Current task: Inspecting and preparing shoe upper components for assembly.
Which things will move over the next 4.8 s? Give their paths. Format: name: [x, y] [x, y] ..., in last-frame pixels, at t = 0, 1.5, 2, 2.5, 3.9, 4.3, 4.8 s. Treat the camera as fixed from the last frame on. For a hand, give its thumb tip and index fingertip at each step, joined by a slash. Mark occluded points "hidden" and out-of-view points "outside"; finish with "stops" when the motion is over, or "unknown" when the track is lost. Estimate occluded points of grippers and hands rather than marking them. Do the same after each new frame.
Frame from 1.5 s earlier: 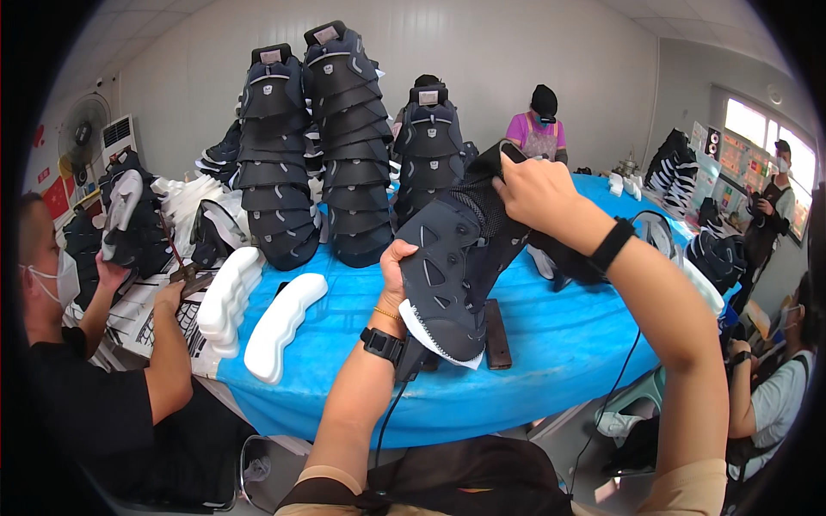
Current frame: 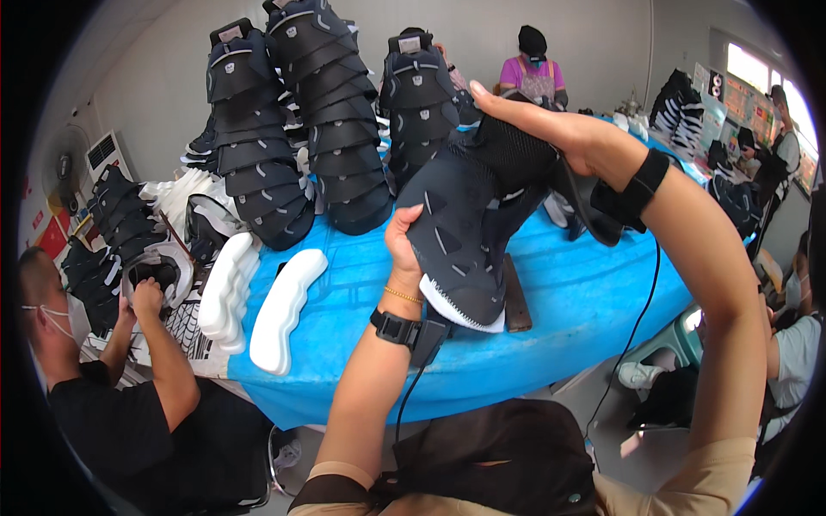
dark navy shoe upper with black mesh lining: [475, 217] [468, 237] [468, 229] [480, 219] [470, 236] [466, 235] [475, 238]
left hand: [414, 209]/[447, 191] [413, 210]/[459, 186] [407, 212]/[447, 189] [405, 207]/[446, 186] [414, 212]/[451, 194] [413, 210]/[447, 189] [429, 218]/[463, 204]
right hand: [478, 93]/[483, 110] [477, 146]/[478, 157] [505, 96]/[494, 126] [503, 93]/[486, 119] [475, 136]/[471, 158] [468, 132]/[467, 152] [459, 143]/[463, 156]

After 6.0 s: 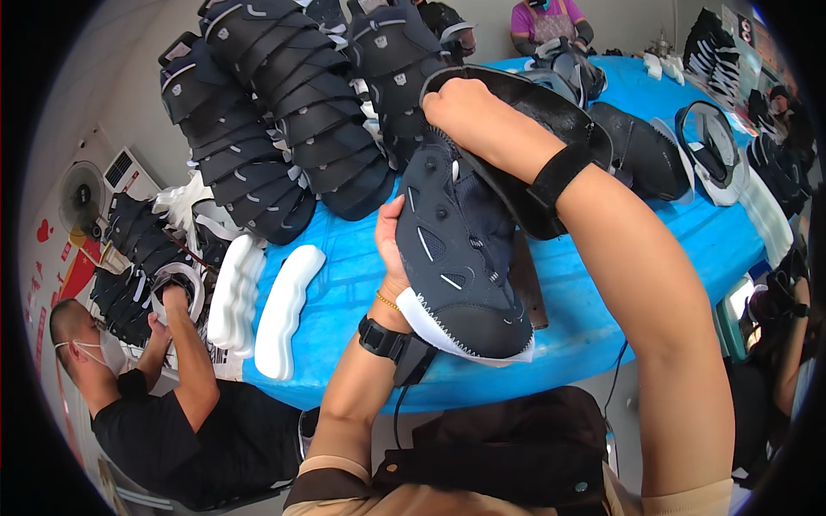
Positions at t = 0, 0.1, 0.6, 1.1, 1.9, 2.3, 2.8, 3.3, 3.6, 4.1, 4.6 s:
dark navy shoe upper with black mesh lining: [471, 219] [469, 224] [463, 221] [463, 230] [461, 221] [450, 216] [462, 225] [459, 218] [454, 226] [444, 208] [450, 102]
left hand: [405, 198]/[445, 180] [405, 198]/[447, 181] [382, 200]/[427, 166] [390, 206]/[437, 187] [388, 194]/[431, 174] [376, 200]/[419, 178] [394, 204]/[441, 179] [380, 196]/[425, 172] [377, 186]/[420, 174] [367, 147]/[416, 151] [322, 162]/[386, 161]
right hand: [438, 114]/[436, 111] [442, 119]/[436, 111] [447, 113]/[457, 116] [482, 150]/[473, 138] [454, 122]/[465, 125] [444, 104]/[459, 120] [443, 129]/[457, 134] [466, 107]/[480, 126] [471, 152]/[484, 166] [474, 77]/[490, 94] outside

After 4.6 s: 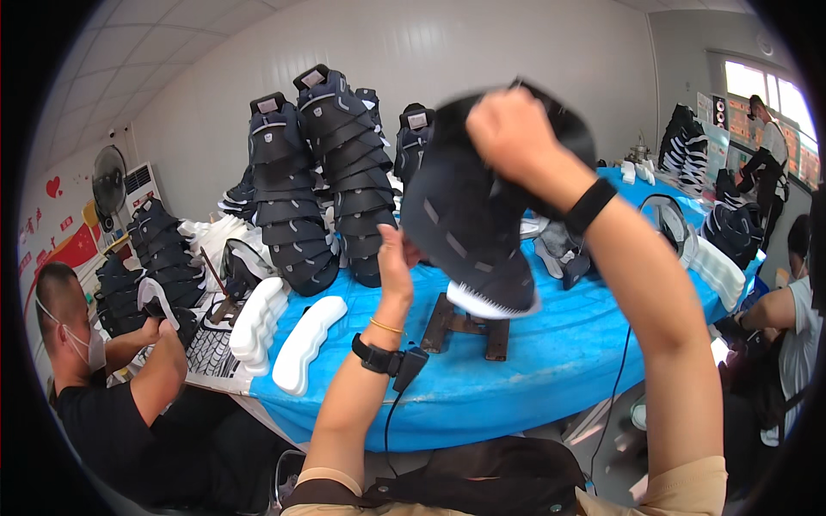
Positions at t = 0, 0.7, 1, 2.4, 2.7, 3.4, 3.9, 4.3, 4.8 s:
dark navy shoe upper with black mesh lining: [478, 200] [579, 414] [566, 423] [463, 492] [497, 478] [485, 485] [484, 487] [497, 490] [535, 492]
metal stand with H-shaped base and rod: [467, 325] [457, 309] [430, 312] stops
left hand: [387, 224]/[424, 235] [449, 280]/[446, 278] [425, 299]/[403, 271] [448, 497]/[437, 488] [471, 497]/[463, 482] [386, 472]/[409, 478] [448, 482]/[444, 470] [448, 486]/[433, 486] [455, 467]/[443, 467]
right hand: [483, 110]/[495, 114] [623, 403]/[651, 377] [603, 443]/[630, 419] [597, 421]/[537, 449] [596, 424]/[546, 423] outside/[535, 502] [524, 483]/[509, 461] [526, 474]/[510, 453] [533, 470]/[514, 450]

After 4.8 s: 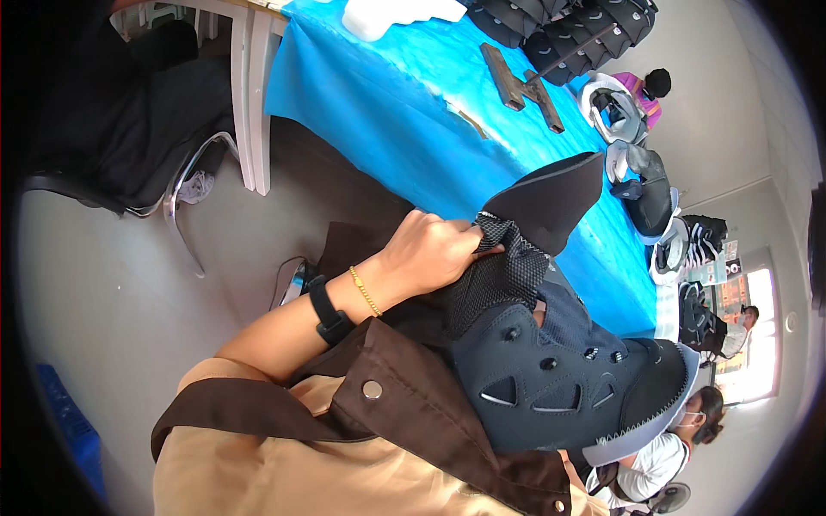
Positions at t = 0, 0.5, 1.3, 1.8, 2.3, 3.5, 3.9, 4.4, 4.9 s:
dark navy shoe upper with black mesh lining: [549, 335] [537, 304] [517, 301] [556, 311] [533, 298] [496, 288] [492, 297] [496, 293] [527, 282]
left hand: [485, 251]/[470, 243] [536, 236]/[532, 214] [508, 237]/[493, 239] [483, 225]/[489, 214] [506, 309]/[513, 257] [471, 224]/[467, 217] [469, 210]/[449, 208] [486, 194]/[471, 193] [506, 215]/[497, 189]
right hand: [548, 310]/[536, 276] [553, 313]/[540, 279] [561, 313]/[543, 281] [569, 320]/[551, 286] [570, 319]/[548, 285] [579, 317]/[535, 286] [523, 365]/[497, 313] [530, 356]/[509, 305] [532, 353]/[525, 299]

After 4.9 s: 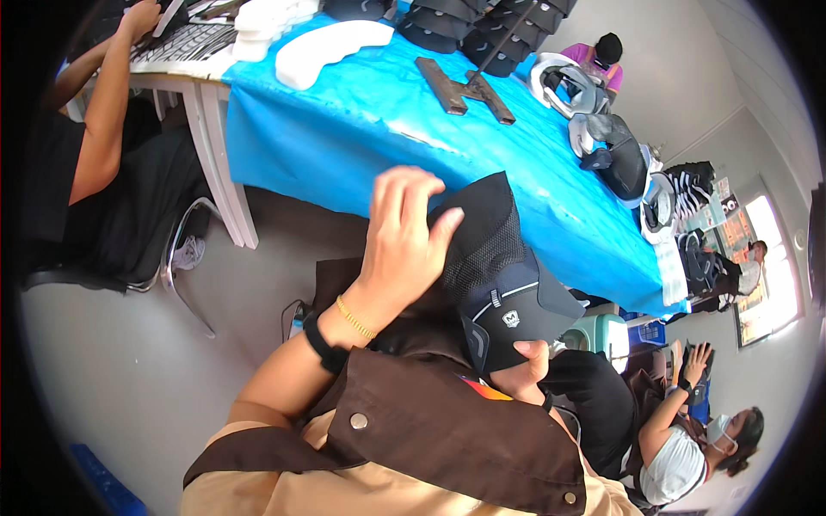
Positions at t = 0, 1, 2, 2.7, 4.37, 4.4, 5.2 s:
dark navy shoe upper with black mesh lining: [503, 277] [540, 326] [509, 343] [486, 290] [454, 295] [454, 292] [452, 308]
left hand: [460, 220]/[444, 197] [503, 375]/[470, 337] [458, 387]/[433, 356] [409, 241]/[430, 251] [373, 249]/[396, 259] stops
right hand: [523, 344]/[507, 294] [511, 345]/[499, 302] [487, 357]/[486, 318] [446, 340]/[452, 333] [483, 343]/[496, 348] [485, 341]/[498, 346] [535, 331]/[545, 336]

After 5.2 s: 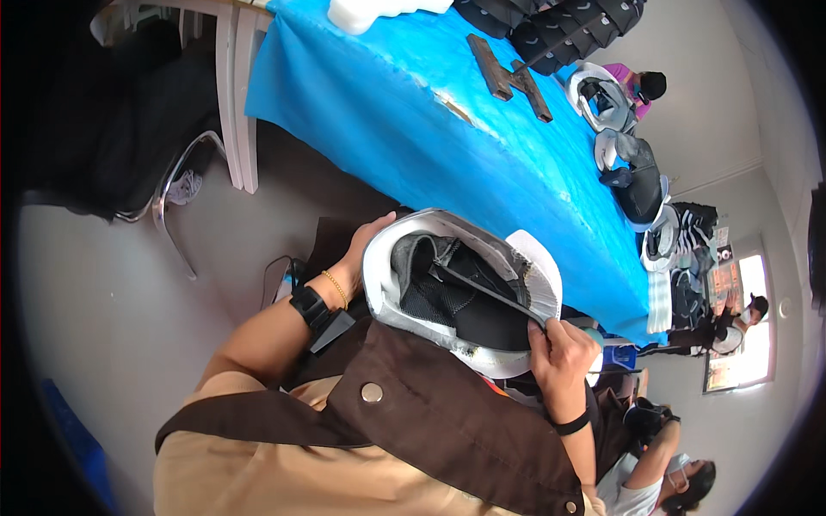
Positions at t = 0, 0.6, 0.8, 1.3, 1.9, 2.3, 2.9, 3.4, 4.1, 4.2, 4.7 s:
dark navy shoe upper with black mesh lining: [461, 292] [459, 270] [460, 272] [456, 304] [495, 304] [477, 295] [474, 300] [466, 295] [463, 273] stops
left hand: [393, 213]/[412, 227] [383, 213]/[401, 230] [385, 214]/[404, 231] [429, 232]/[436, 256] [497, 281]/[505, 269] [444, 297]/[455, 280] [444, 298]/[447, 292] [433, 308]/[430, 312] [424, 300]/[452, 290] [428, 290]/[450, 279] [452, 303]/[454, 293]
right hand: [538, 332]/[547, 338] [431, 294]/[450, 288] [435, 291]/[457, 305] [487, 341]/[501, 353] [461, 341]/[479, 354] [464, 347]/[476, 356] [456, 347]/[475, 357] [465, 344]/[476, 352] [462, 307]/[466, 300] [465, 309]/[469, 300] [466, 313]/[471, 302]

